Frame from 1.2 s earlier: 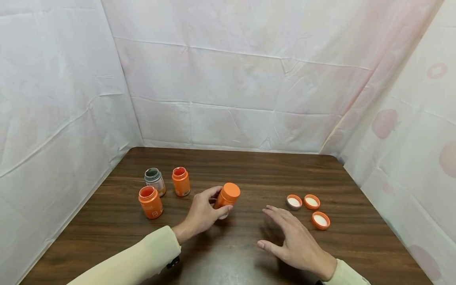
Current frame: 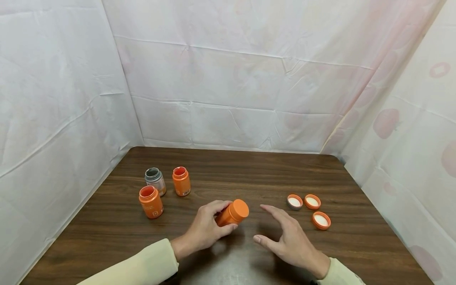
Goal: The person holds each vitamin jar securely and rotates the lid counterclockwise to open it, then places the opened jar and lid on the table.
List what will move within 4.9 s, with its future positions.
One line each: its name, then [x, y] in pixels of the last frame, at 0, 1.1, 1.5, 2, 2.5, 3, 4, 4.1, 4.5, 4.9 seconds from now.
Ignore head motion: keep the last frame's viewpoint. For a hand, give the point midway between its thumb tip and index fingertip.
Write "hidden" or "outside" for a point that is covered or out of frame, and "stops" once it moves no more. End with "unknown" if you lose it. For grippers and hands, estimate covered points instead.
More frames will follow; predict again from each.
orange vitamin jar: [228, 218] [235, 229] stops
orange jar lid: [239, 210] [249, 224] stops
left hand: [235, 217] [244, 232] stops
right hand: [256, 224] [246, 225] [244, 227] [243, 227] [245, 228] [249, 229] [245, 227] [245, 227] [244, 227] [247, 231]

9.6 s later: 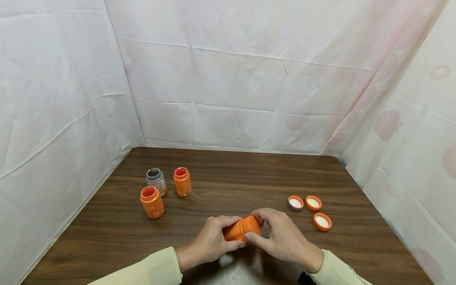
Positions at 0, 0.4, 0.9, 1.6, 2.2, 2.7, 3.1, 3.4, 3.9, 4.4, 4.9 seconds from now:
orange vitamin jar: [234, 231] [234, 231] [234, 230] [236, 228] [236, 228] [235, 227] [234, 225] [232, 225] [231, 222] [227, 221] [224, 219]
orange jar lid: [252, 226] [254, 226] [254, 226] [258, 226] [261, 225] [262, 224] [266, 224] [270, 221] [280, 218] [289, 215] [295, 214]
left hand: [245, 235] [245, 235] [244, 234] [242, 232] [242, 231] [241, 230] [239, 229] [238, 228] [234, 225] [231, 224] [228, 222]
right hand: [245, 231] [248, 230] [250, 230] [255, 231] [259, 230] [261, 229] [266, 229] [272, 227] [281, 223] [290, 219] [296, 217]

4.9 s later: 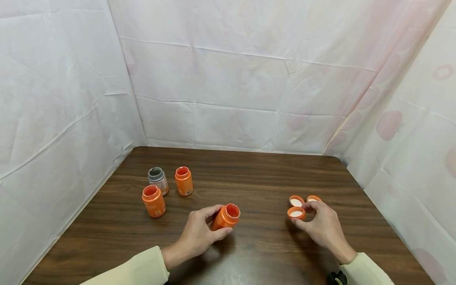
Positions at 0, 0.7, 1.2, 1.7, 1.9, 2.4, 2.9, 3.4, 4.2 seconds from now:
orange vitamin jar: [225, 219] [223, 218] [220, 217] [211, 213] [206, 209] [196, 203] [187, 198] [182, 196] [181, 199]
left hand: [229, 222] [226, 220] [222, 219] [212, 216] [206, 213] [195, 204] [185, 199] [180, 196] [179, 199]
right hand: [297, 217] [300, 220] [303, 225] [303, 224] [302, 221] [292, 218] [285, 219] [284, 223] [283, 223]

